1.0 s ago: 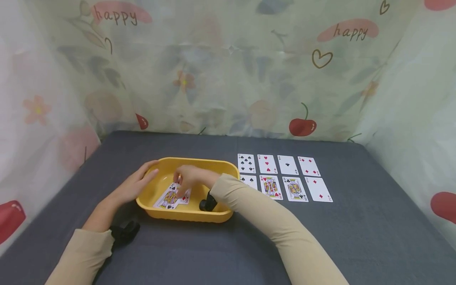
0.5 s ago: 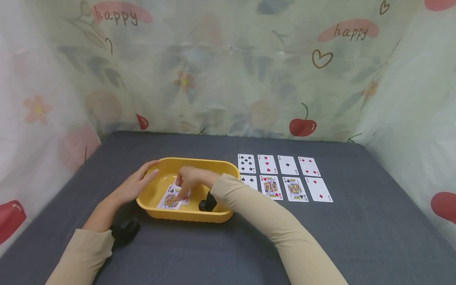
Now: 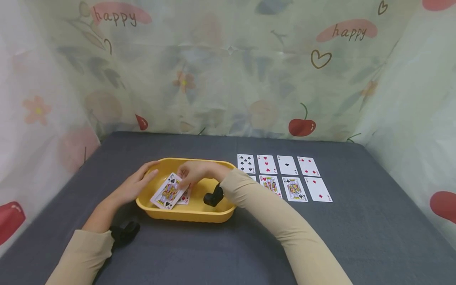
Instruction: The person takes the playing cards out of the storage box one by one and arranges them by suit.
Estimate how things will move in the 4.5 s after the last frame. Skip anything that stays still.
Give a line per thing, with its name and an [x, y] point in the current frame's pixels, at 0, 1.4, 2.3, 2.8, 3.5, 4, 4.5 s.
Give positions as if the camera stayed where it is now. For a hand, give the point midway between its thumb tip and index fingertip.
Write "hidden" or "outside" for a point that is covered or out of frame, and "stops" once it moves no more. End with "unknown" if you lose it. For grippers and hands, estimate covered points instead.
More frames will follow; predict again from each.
king of spades playing card: [169, 192] [199, 174] [234, 171] [253, 170] [256, 190] [250, 209] [249, 217]
right hand: [182, 183] [206, 159] [236, 153] [253, 153] [259, 174] [254, 190] [252, 198]

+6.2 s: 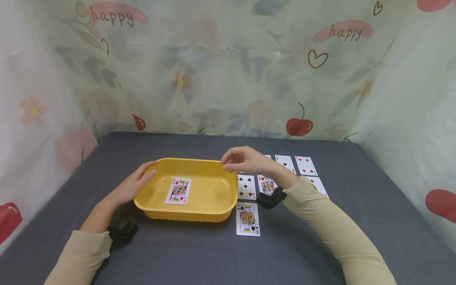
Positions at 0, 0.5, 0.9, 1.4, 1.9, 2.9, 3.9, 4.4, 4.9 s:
king of diamonds playing card: [179, 191] [179, 191] [179, 191] [179, 191] [181, 194] [185, 196] [195, 185] [206, 178] [222, 176]
right hand: [224, 166] [195, 166] [184, 172] [179, 180] [179, 187] [181, 183] [193, 166] [205, 161] [220, 158]

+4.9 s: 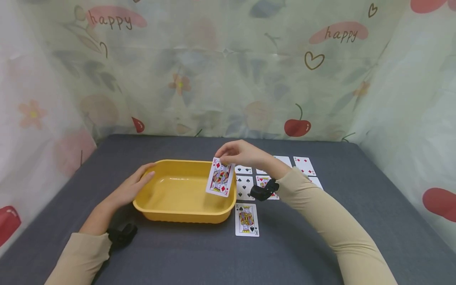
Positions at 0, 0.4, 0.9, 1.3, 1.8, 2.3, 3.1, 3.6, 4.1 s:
king of diamonds playing card: [220, 177] [238, 174] [262, 173] [277, 176] [299, 187] [318, 195] [325, 214] [326, 219] [326, 220]
right hand: [219, 159] [236, 155] [257, 156] [273, 160] [292, 170] [311, 179] [314, 196] [313, 199] [309, 189]

